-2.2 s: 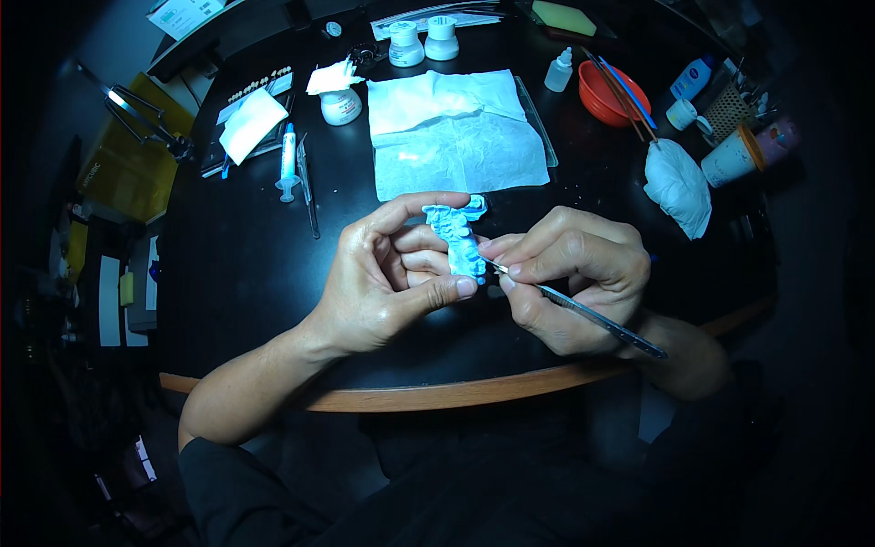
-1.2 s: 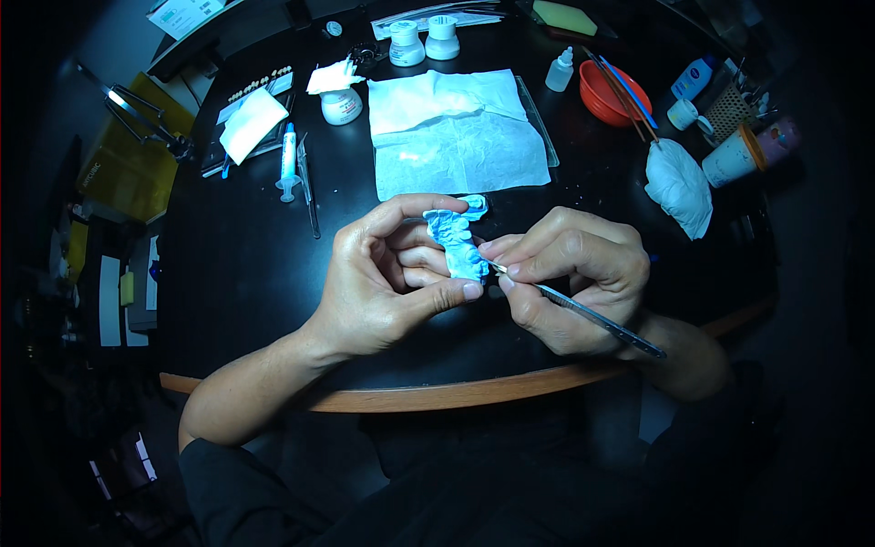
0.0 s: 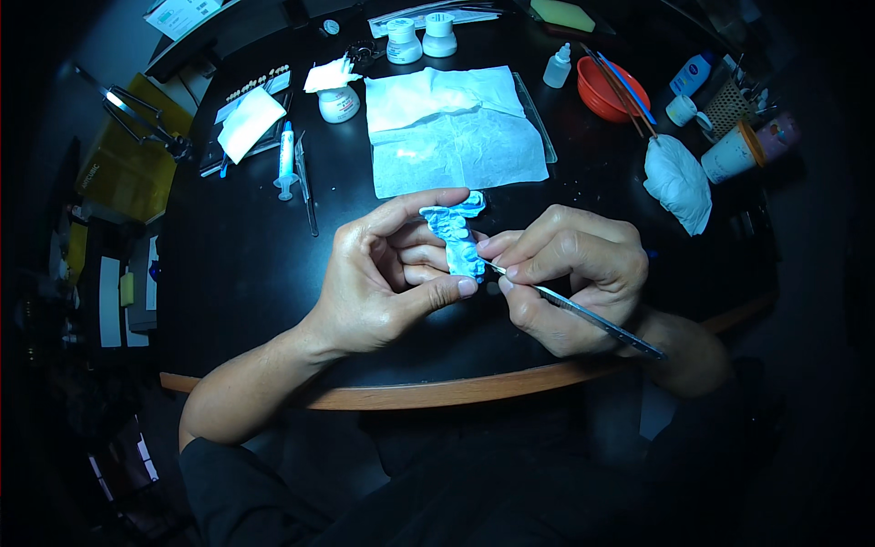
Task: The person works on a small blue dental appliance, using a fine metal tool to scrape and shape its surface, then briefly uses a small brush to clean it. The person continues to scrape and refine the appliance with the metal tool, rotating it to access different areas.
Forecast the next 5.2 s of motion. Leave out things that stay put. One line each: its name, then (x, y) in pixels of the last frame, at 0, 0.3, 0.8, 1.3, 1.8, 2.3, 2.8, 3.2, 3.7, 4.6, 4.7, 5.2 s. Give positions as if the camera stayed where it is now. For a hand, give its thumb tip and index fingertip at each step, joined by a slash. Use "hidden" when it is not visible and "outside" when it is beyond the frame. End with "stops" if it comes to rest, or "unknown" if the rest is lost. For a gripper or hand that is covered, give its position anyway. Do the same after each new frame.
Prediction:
light blue dental model: (458, 242) (457, 239) (459, 241) (458, 241) (455, 240) (425, 203) (431, 210) (446, 228) (452, 232) (450, 229) (449, 229) (462, 259)
metal scalpel: (574, 308) (575, 308) (570, 309) (570, 308) (576, 301) (621, 230) (559, 228) (551, 224) (555, 249) (562, 243) (569, 239) (559, 252)
small blue brush: hidden hidden hidden hidden hidden (530, 239) (533, 249) (480, 217) (491, 232) (494, 232) (496, 216) (488, 231)
left hand: (466, 286)/(467, 194) (464, 283)/(463, 189) (463, 283)/(466, 186) (466, 286)/(468, 192) (472, 285)/(469, 197) (445, 242)/(433, 167) (453, 249)/(436, 169) (459, 266)/(454, 182) (461, 276)/(465, 193) (464, 277)/(465, 188) (463, 277)/(463, 191) (466, 307)/(473, 248)
right hand: (509, 283)/(518, 282) (510, 280)/(518, 280) (506, 281)/(512, 280) (508, 282)/(514, 282) (505, 281)/(510, 277) (546, 187)/(529, 182) (561, 260)/(567, 238) (531, 227)/(521, 225) (533, 239)/(529, 230) (531, 242)/(523, 231) (531, 236)/(526, 225) (529, 230)/(521, 218)

